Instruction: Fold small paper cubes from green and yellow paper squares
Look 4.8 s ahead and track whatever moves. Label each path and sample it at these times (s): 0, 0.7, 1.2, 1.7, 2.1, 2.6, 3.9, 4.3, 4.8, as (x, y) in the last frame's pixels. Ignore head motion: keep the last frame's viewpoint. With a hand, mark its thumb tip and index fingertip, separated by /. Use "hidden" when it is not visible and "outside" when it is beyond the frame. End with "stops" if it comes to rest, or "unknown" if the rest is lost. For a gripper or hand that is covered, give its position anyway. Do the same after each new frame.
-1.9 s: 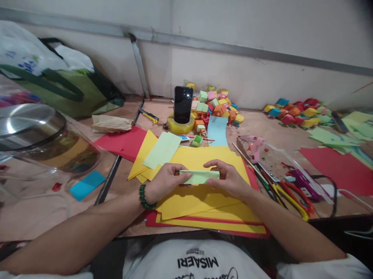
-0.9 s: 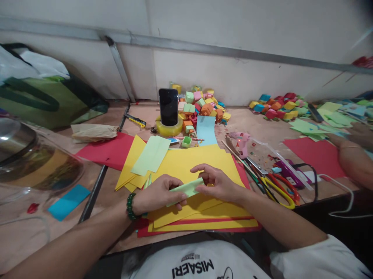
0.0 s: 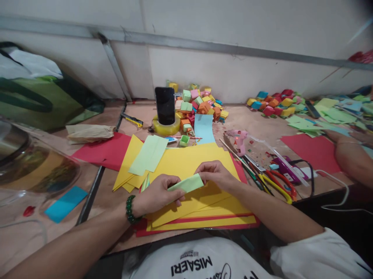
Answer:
light green folded paper: (186, 185) (189, 187) (188, 195) (192, 185) (189, 175) (184, 172) (180, 190) (181, 190) (186, 182)
left hand: (188, 193)/(181, 198) (190, 194)/(186, 201) (187, 189)/(190, 196) (178, 183)/(176, 192) (184, 178)/(177, 181) (183, 180)/(176, 179) (194, 196)/(185, 195) (188, 190)/(187, 188) (184, 191)/(189, 183)
right hand: (196, 173)/(197, 177) (192, 182)/(194, 185) (190, 186)/(195, 190) (199, 176)/(204, 178) (195, 169)/(202, 172) (195, 169)/(196, 161) (195, 179)/(194, 165) (194, 177)/(194, 165) (197, 173)/(194, 167)

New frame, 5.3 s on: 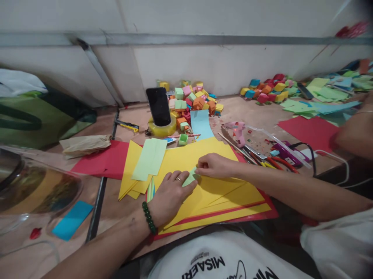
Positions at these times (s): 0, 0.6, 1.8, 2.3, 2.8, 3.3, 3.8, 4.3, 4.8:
light green folded paper: (188, 181) (191, 179) (186, 187) (185, 189) (188, 184) (186, 186) (186, 188) (190, 184) (189, 184)
left hand: (185, 190)/(197, 183) (187, 190)/(196, 182) (178, 209)/(183, 195) (184, 230)/(185, 198) (185, 232)/(184, 198) (180, 240)/(186, 203) (180, 237)/(187, 204) (180, 240)/(188, 205) (180, 240)/(187, 204)
right hand: (196, 172)/(202, 174) (195, 164)/(204, 165) (191, 168)/(194, 157) (181, 185)/(187, 180) (195, 165)/(196, 160) (187, 175)/(188, 173) (192, 186)/(192, 177) (198, 171)/(197, 167) (194, 164)/(195, 162)

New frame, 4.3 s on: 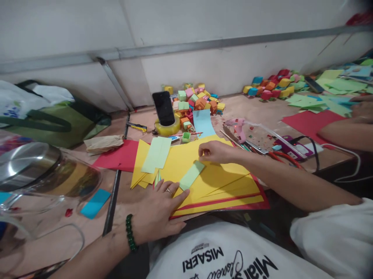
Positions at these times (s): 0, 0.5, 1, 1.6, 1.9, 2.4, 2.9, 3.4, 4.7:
light green folded paper: (191, 175) (191, 176) (189, 178) (191, 173) (190, 173) (190, 173) (190, 176) (187, 171) (181, 166)
left hand: (182, 222)/(190, 193) (182, 222)/(189, 193) (189, 216)/(189, 190) (190, 182)/(185, 184) (179, 175)/(183, 165) (184, 192)/(191, 185) (179, 201)/(186, 196) (182, 169)/(182, 170) (177, 165)/(176, 161)
right hand: (199, 164)/(199, 161) (196, 158)/(197, 157) (188, 172)/(190, 164) (198, 172)/(192, 164) (195, 171)/(189, 158) (194, 177)/(186, 146) (201, 165)/(193, 144) (193, 162)/(189, 141) (194, 165)/(189, 165)

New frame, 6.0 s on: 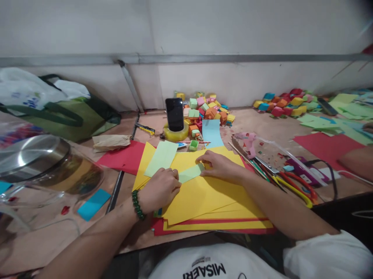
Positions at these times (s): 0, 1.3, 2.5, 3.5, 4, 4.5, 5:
light green folded paper: (189, 174) (187, 174) (192, 175) (190, 175) (191, 161) (192, 162) (188, 160)
left hand: (179, 187)/(178, 193) (186, 174)/(182, 172) (189, 174)/(192, 175) (185, 167)/(189, 163) (188, 176)/(189, 168) (188, 176)/(186, 171) (187, 172)/(186, 172)
right hand: (201, 173)/(197, 163) (190, 175)/(189, 156) (197, 165)/(196, 163) (200, 177)/(192, 174) (199, 172)/(195, 166) (200, 175)/(195, 163) (199, 165)/(199, 168)

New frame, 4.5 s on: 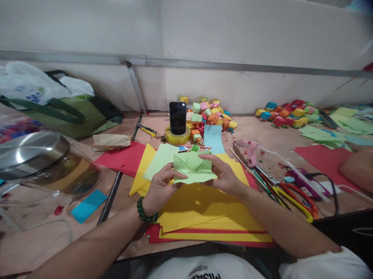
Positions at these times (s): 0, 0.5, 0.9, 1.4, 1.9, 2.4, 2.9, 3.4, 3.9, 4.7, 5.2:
light green folded paper: (194, 168) (190, 165) (189, 166) (188, 166) (191, 171) (190, 171) (190, 172) (192, 174) (193, 177) (192, 180) (194, 178)
left hand: (189, 183)/(187, 177) (188, 178)/(187, 178) (185, 172)/(173, 161) (185, 169)/(183, 169) (188, 173)/(187, 172) (188, 175)/(187, 173) (188, 173)/(184, 177) (188, 177)/(187, 175) (187, 175)/(186, 179) (187, 180)/(183, 173) (194, 187)/(191, 179)
right hand: (201, 182)/(196, 169) (201, 172)/(200, 174) (198, 169)/(204, 160) (196, 173)/(197, 161) (196, 173)/(195, 171) (195, 174)/(195, 172) (196, 176)/(195, 172) (198, 175)/(196, 170) (202, 177)/(197, 174) (207, 181)/(201, 185) (191, 190)/(195, 189)

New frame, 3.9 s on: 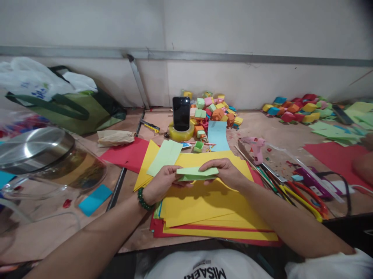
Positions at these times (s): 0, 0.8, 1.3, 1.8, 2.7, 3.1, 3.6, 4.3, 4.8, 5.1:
light green folded paper: (196, 174) (195, 177) (198, 175) (200, 177) (203, 187) (203, 184) (203, 185) (204, 186) (204, 186) (204, 189)
left hand: (191, 172)/(190, 175) (190, 177)/(187, 170) (198, 184)/(195, 176) (195, 179)/(196, 185) (199, 187)/(195, 193) (194, 191)/(197, 189) (197, 193)/(199, 189) (193, 196)/(201, 185) (196, 195)/(201, 185) (194, 194)/(199, 181)
right hand: (206, 174)/(201, 171) (211, 178)/(205, 182) (195, 187)/(199, 186) (197, 189)/(199, 186) (197, 194)/(201, 197) (199, 191)/(202, 194) (199, 195)/(203, 196) (201, 196)/(203, 196) (200, 197)/(201, 197) (201, 202)/(205, 199)

